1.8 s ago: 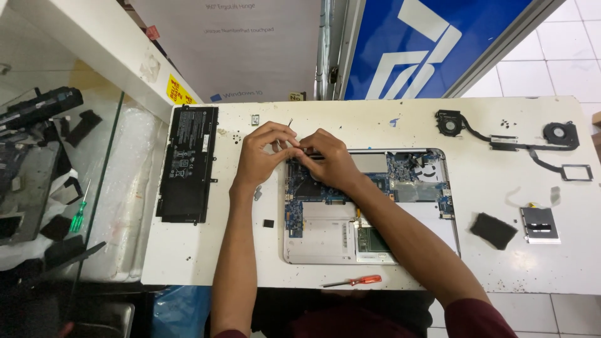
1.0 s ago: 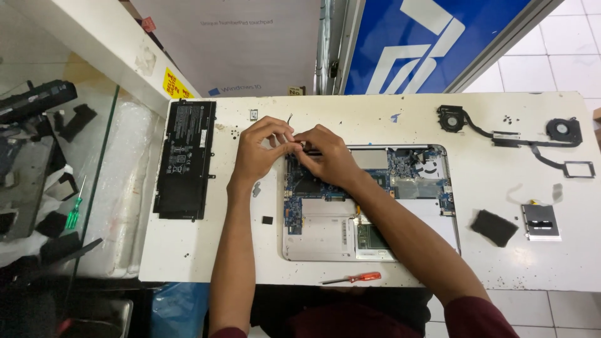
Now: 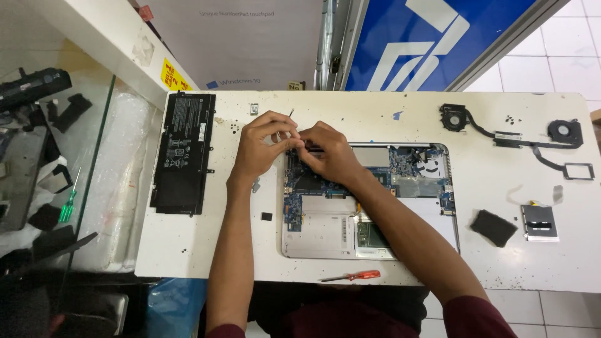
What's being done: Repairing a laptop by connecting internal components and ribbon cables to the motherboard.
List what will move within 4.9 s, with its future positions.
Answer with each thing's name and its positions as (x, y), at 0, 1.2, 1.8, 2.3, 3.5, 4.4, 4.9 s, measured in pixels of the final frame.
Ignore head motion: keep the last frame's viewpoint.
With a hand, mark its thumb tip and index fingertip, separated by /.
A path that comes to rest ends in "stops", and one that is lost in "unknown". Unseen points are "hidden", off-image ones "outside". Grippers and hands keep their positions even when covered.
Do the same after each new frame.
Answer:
left hand: (304, 140)/(300, 136) (296, 136)/(294, 132) (297, 141)/(298, 138) (296, 143)/(298, 139) (295, 147)/(294, 147) (296, 129)/(298, 128) (301, 134)/(302, 134)
right hand: (293, 145)/(294, 139) (308, 126)/(305, 120) (310, 126)/(311, 121) (305, 128)/(307, 122) (308, 124)/(307, 122) stops

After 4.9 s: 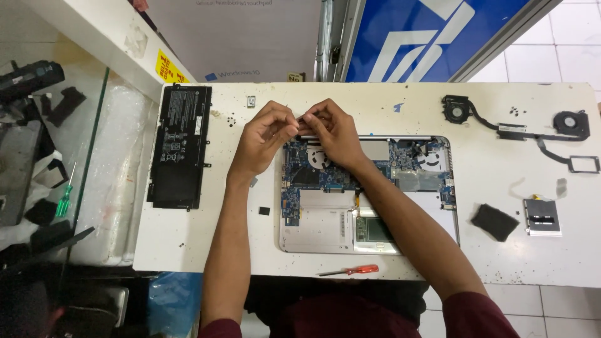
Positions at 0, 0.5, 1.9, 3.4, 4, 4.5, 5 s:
metal tweezers: hidden hidden hidden hidden (368, 73) (413, 141) (392, 163)
thin black antenna wire: hidden hidden (285, 111) hidden (296, 117) stops
left hand: (297, 128)/(298, 127) (297, 130)/(301, 130) (296, 139)/(284, 132) (298, 149)/(283, 120) (320, 151)/(310, 138) (346, 170)/(348, 164) (296, 107)/(286, 102)
right hand: (305, 117)/(304, 115) (305, 116)/(305, 114) (305, 118)/(304, 115) (304, 118)/(303, 115) (388, 69)/(386, 77) (434, 116)/(428, 122) (402, 141)/(394, 143)

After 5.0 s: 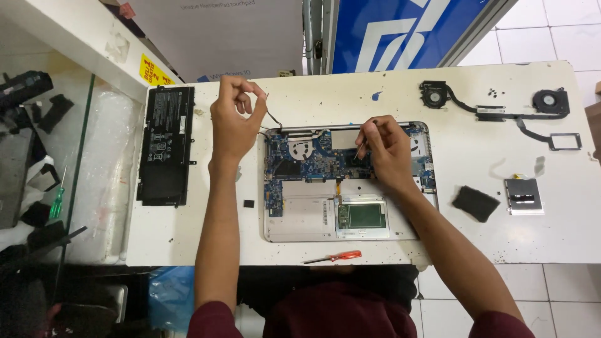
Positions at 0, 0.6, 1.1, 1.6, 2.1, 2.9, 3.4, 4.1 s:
metal tweezers: (362, 147) (391, 128) (400, 124) (409, 122) (402, 125) (368, 140) (368, 143) (370, 137)
white ribbon cable with blue tip: (311, 135) (311, 135) (311, 135) (311, 135) (311, 135) (311, 135) (310, 135) (350, 110)
left hand: (262, 97)/(251, 93) (238, 91)/(230, 78) (272, 82)/(277, 68) (350, 90)/(360, 90) (305, 126)/(309, 119) (304, 140)/(300, 136) (304, 138)/(301, 138) (347, 117)/(347, 115)
right hand: (370, 125)/(363, 127) (410, 105)/(399, 114) (420, 103)/(409, 111) (432, 101)/(422, 107) (428, 104)/(415, 107) (383, 116)/(375, 121) (379, 118)/(368, 125) (350, 142)/(350, 143)

